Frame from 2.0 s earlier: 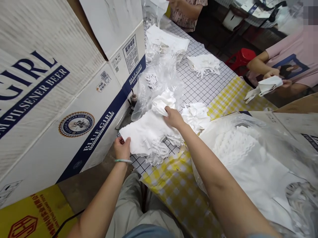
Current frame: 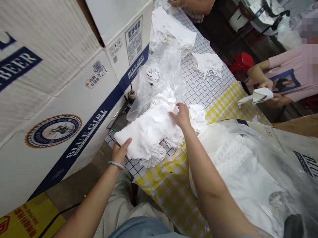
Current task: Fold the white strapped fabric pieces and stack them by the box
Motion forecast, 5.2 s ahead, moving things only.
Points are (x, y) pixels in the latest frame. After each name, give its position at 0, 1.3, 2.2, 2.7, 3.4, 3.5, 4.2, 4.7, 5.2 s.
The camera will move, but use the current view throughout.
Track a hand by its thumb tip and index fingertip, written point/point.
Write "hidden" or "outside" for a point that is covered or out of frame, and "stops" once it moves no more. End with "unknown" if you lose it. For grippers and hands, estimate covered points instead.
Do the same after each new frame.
right hand: (170, 114)/(174, 108) (174, 154)/(172, 156) (178, 152)/(174, 150) (172, 157)/(169, 154) (178, 155)/(176, 151) (176, 154)/(174, 150) (161, 114)/(168, 108) (165, 121)/(162, 117) (162, 117)/(161, 114)

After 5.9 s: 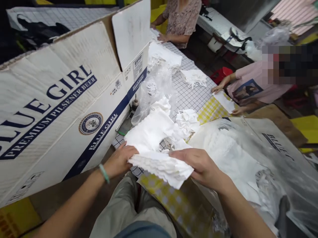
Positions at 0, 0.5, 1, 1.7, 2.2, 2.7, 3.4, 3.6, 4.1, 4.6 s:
stack of white strapped fabric pieces: (161, 167) outside outside (289, 197) (231, 169) (227, 163) (231, 172) (225, 170) (241, 176) (234, 163)
left hand: (134, 161)/(141, 158) (137, 234)/(143, 229) outside/(192, 200) (253, 192)/(243, 180) (239, 188)/(230, 178) (235, 184)/(222, 172) (254, 164)/(248, 148) unknown

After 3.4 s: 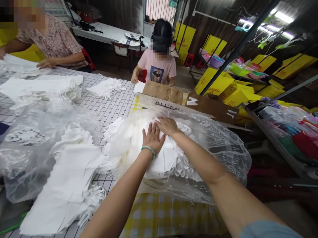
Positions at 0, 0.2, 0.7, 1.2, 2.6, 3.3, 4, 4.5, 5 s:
stack of white strapped fabric pieces: (163, 151) (161, 151) (165, 150) (156, 143) stops
stack of white strapped fabric pieces: (67, 187) (67, 187) (67, 187) (64, 187) (63, 198) (68, 199) (66, 194) (68, 194) (59, 198)
right hand: (156, 121)/(157, 119) (157, 120)/(157, 121) (167, 134)/(166, 131) (68, 156)/(72, 150) (61, 181)/(58, 177) (65, 181)/(62, 174) (68, 171)/(74, 157) (69, 170)/(69, 161) (51, 190)/(55, 180)

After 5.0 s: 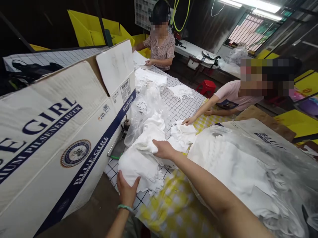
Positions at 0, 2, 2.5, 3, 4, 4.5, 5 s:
stack of white strapped fabric pieces: (141, 159) outside outside outside (282, 214) outside (298, 217)
large clear plastic bag: (251, 178) (251, 178) (251, 178) (252, 198) outside (292, 213) (272, 196)
left hand: (138, 176)/(119, 170) outside outside outside (305, 182)/(300, 180) unknown
right hand: (152, 153)/(153, 146) outside outside outside outside outside (307, 201)/(314, 194)

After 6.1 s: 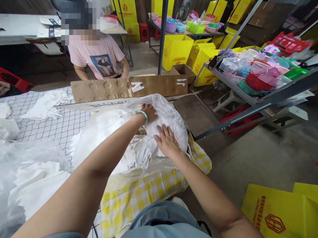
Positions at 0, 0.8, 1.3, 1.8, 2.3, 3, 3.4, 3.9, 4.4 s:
stack of white strapped fabric pieces: (157, 139) (154, 137) (152, 138) (153, 138) (151, 134) (164, 127) stops
stack of white strapped fabric pieces: (42, 192) (42, 192) (42, 192) (42, 192) (42, 192) (42, 192) (7, 237) outside outside
left hand: (158, 117)/(156, 114) (144, 156)/(144, 145) (128, 128)/(129, 121) (121, 126)/(123, 122) (130, 151)/(136, 140) (70, 206)/(63, 202) outside outside outside
right hand: (156, 137)/(159, 127) (156, 144)/(151, 131) (158, 154)/(151, 133) (166, 142)/(159, 128) (156, 140)/(151, 128) (92, 187)/(65, 179) (32, 197)/(30, 193) (34, 197)/(31, 196) (49, 199)/(39, 203)

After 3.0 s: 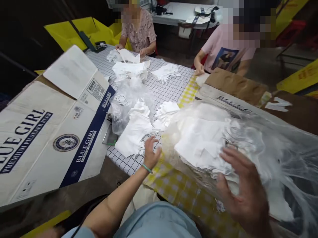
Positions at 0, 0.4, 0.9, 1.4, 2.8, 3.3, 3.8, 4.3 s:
stack of white strapped fabric pieces: (133, 132) (131, 133) (131, 134) (132, 140) (142, 164) (229, 150) (206, 143) (207, 142)
left hand: (158, 149)/(157, 143) (120, 144)/(117, 145) (118, 137)/(118, 138) (121, 143)/(119, 143) unknown
right hand: (215, 172)/(217, 153) (139, 122)/(139, 118) (137, 121)/(136, 119) (140, 128)/(136, 126) (192, 185)/(191, 162) (270, 115)/(262, 113) (217, 109)/(213, 107) (204, 109)/(209, 106)

